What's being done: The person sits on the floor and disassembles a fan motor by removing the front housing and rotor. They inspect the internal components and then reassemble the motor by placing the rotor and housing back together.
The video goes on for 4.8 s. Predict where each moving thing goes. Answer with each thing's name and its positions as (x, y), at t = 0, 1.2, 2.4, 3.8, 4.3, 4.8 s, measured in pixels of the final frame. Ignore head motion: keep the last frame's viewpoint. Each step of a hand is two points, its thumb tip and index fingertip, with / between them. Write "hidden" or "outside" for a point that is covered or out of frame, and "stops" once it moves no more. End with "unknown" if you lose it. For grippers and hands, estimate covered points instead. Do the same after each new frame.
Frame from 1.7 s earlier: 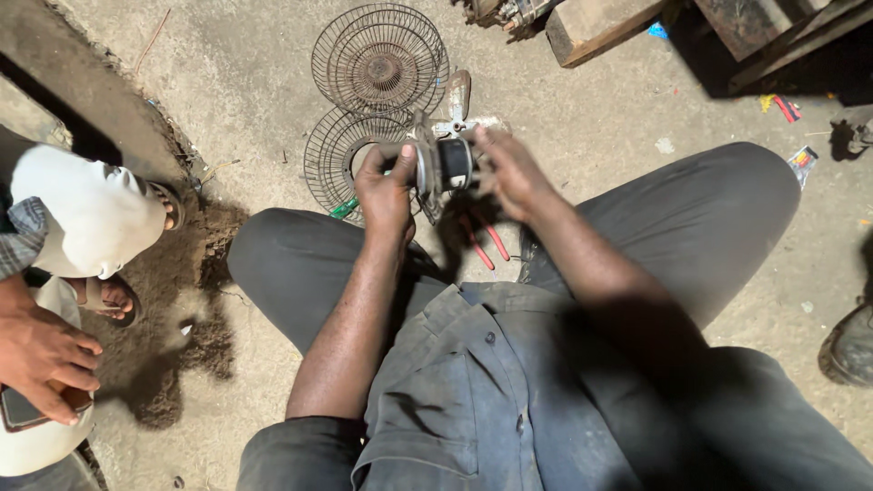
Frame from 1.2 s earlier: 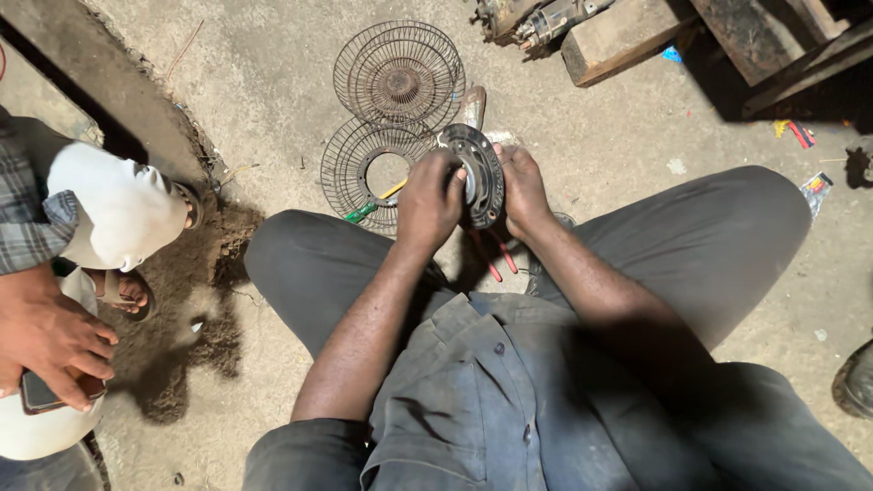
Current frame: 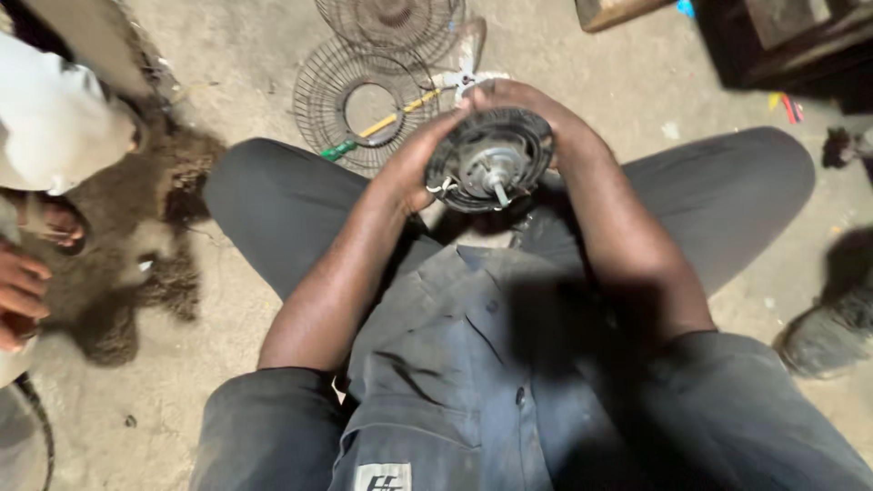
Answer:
fan motor with black round mounting plate: (491, 160) (439, 117) (448, 115) (453, 115) (451, 117) (446, 117)
left hand: (459, 122)/(487, 137) (398, 102)/(404, 80) (434, 111)/(416, 89) stops
right hand: (483, 108)/(472, 117) (452, 100)/(463, 95) (481, 100)/(483, 99) (486, 105)/(492, 106) (486, 100)/(492, 100) (482, 110)/(484, 107)

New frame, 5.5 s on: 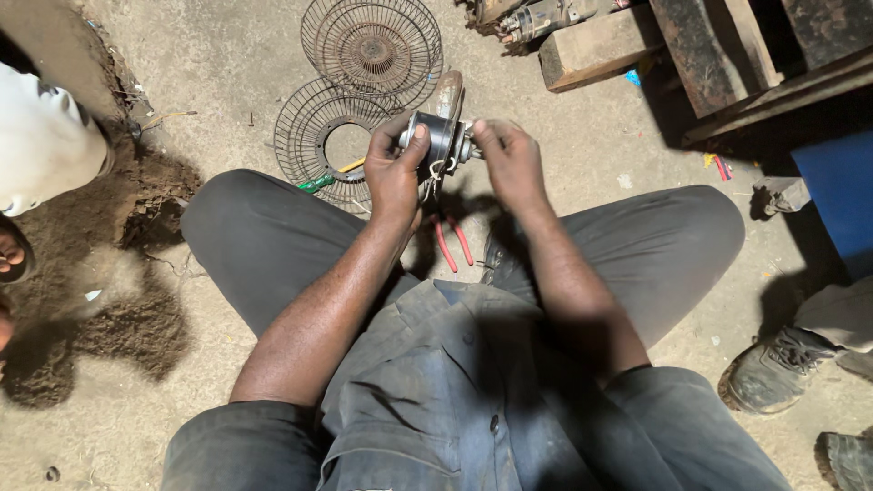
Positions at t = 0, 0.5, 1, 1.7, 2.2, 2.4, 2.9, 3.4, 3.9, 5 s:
fan motor with black round mounting plate: (438, 140) (440, 142) (438, 141) (407, 139) (412, 137) (415, 135) (428, 132) (464, 123) (494, 113) (473, 122)
silver motor end cap: (408, 136) (408, 137) (406, 139) hidden hidden hidden hidden (437, 130) (481, 137) (453, 142)
left hand: (422, 128)/(414, 115) (422, 130)/(414, 117) (424, 131)/(415, 118) (359, 123)/(369, 119) (365, 120)/(377, 113) (369, 124)/(380, 116) (383, 120)/(391, 107) (437, 122)/(425, 104) (478, 128)/(464, 119) (429, 119)/(427, 92)
right hand: (483, 127)/(479, 123) (470, 138)/(472, 134) (472, 134)/(473, 133) (486, 188)/(487, 189) (478, 102)/(475, 85) (424, 169)/(444, 119) (410, 177)/(463, 112) (507, 142)/(464, 110) (539, 130)/(491, 95) (487, 126)/(485, 115)

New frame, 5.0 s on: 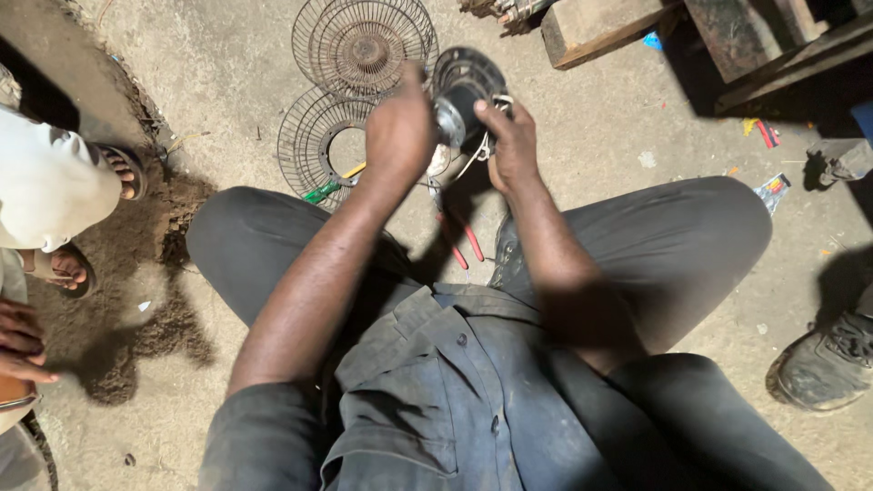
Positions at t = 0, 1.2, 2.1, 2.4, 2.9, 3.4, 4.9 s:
fan motor with black round mounting plate: (467, 100) (473, 96) (499, 73) (489, 71) (504, 77) (505, 87) (488, 94)
silver motor end cap: (447, 123) (456, 120) (491, 74) (460, 79) (387, 77) (410, 210) (410, 210)
left hand: (420, 100)/(415, 73) (469, 171)/(472, 134) (418, 125)/(408, 115) (494, 92)/(456, 50) (404, 78)/(395, 47) (422, 168)/(417, 164) (503, 157)/(452, 73)
right hand: (480, 102)/(480, 90) (497, 95)/(485, 81) (533, 72)/(514, 61) (505, 75)/(497, 65) (535, 73)/(512, 60) (535, 79)/(512, 69) (579, 93)/(506, 62)

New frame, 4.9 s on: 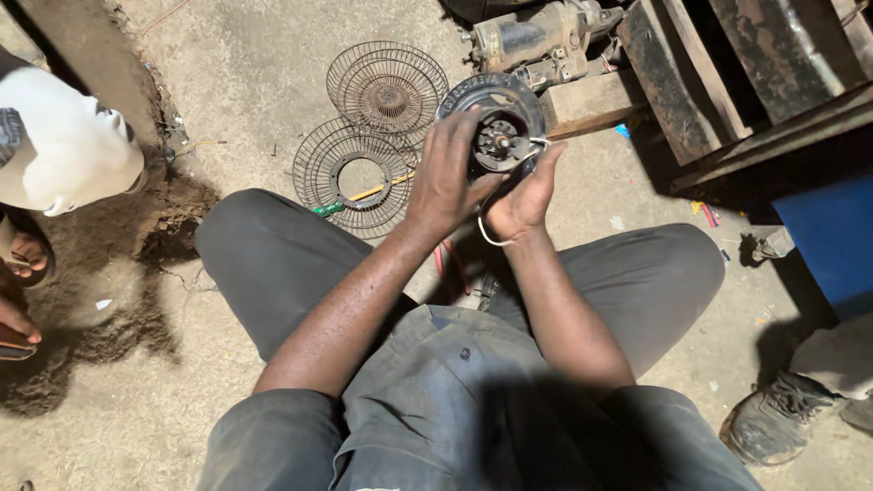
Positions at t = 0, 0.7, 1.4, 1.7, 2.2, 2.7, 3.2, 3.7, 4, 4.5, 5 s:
fan motor with black round mounting plate: (495, 132) (527, 161) (548, 181) (547, 179) (523, 161) (497, 144) (514, 161) (436, 130) (420, 116) (442, 133) (507, 142)
left hand: (501, 184)/(474, 107) (527, 222)/(507, 136) (546, 240)/(533, 154) (551, 237)/(532, 151) (537, 222)/(494, 141) (515, 197)/(464, 123) (523, 219)/(487, 138) (402, 131)/(429, 95) (410, 107)/(458, 106) (417, 126)/(447, 116) (519, 193)/(445, 105)
right hand: (564, 143)/(509, 114) (545, 135)/(503, 123) (567, 156)/(529, 142) (561, 156)/(526, 143) (539, 146)/(509, 134) (555, 155)/(515, 138) (540, 161)/(503, 145) (457, 181)/(476, 136) (456, 174)/(479, 121) (431, 176)/(484, 116) (534, 170)/(527, 133)

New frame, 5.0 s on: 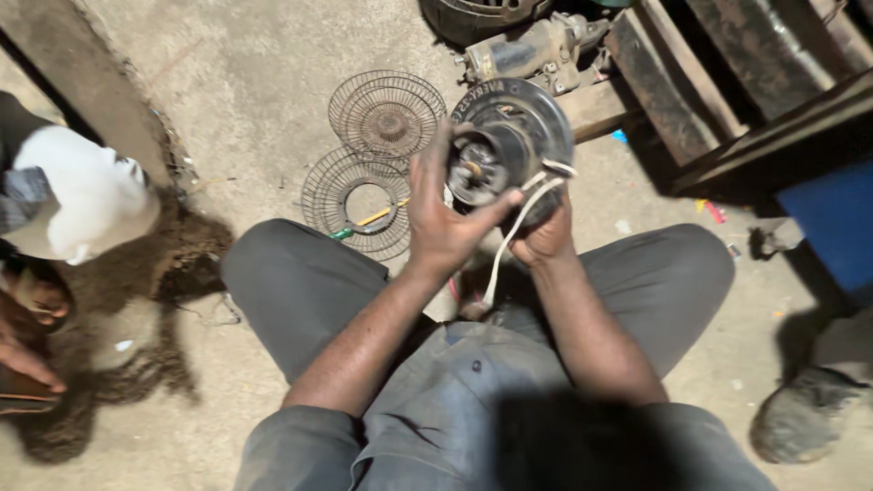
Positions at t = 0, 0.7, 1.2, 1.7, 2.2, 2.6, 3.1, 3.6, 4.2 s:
fan motor with black round mounting plate: (502, 151) (533, 185) (530, 175) (516, 173) (516, 178) (519, 180) (521, 182) (536, 203) (535, 205)
left hand: (517, 198)/(438, 121) (561, 246)/(488, 175) (561, 233)/(482, 178) (546, 225)/(461, 175) (549, 236)/(472, 180) (551, 238)/(477, 176) (556, 241)/(486, 160) (548, 256)/(519, 181) (554, 255)/(507, 183)
right hand: (531, 176)/(522, 141) (564, 184)/(523, 169) (545, 180)/(512, 165) (566, 168)/(534, 155) (562, 162)/(522, 156) (559, 170)/(521, 156) (557, 173)/(520, 159) (568, 188)/(533, 180) (551, 206)/(524, 185)

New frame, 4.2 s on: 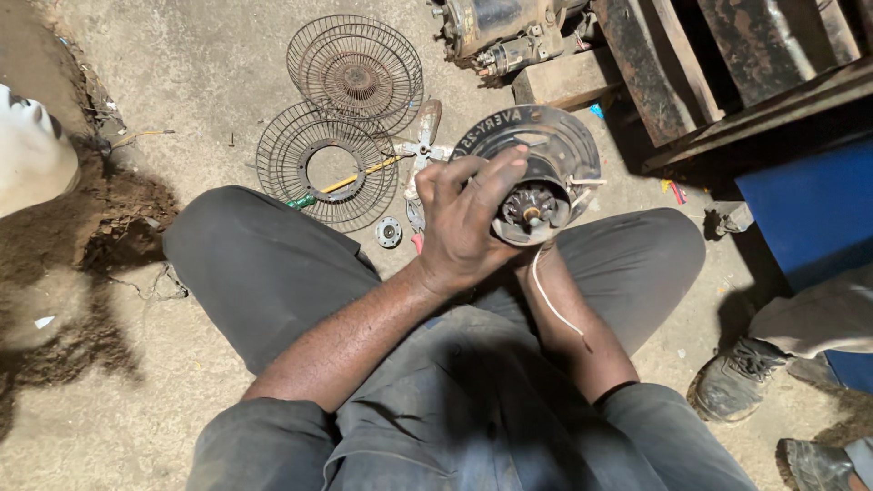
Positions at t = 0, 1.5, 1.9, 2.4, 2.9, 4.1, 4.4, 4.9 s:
fan motor with black round mounting plate: (529, 181) (525, 176) (525, 178) (526, 178) (522, 174) (451, 148) (445, 139) (456, 134)
left hand: (553, 238)/(516, 160) (549, 232)/(510, 151) (550, 234)/(513, 153) (545, 232)/(515, 154) (550, 224)/(512, 151) (401, 162)/(435, 112) (417, 138)/(443, 123) (422, 138)/(437, 97)
right hand: (540, 181)/(512, 156) (568, 180)/(523, 156) (548, 182)/(517, 164) (559, 183)/(525, 159) (562, 187)/(526, 161) (464, 198)/(494, 150) (452, 187)/(524, 121) (470, 190)/(504, 137)

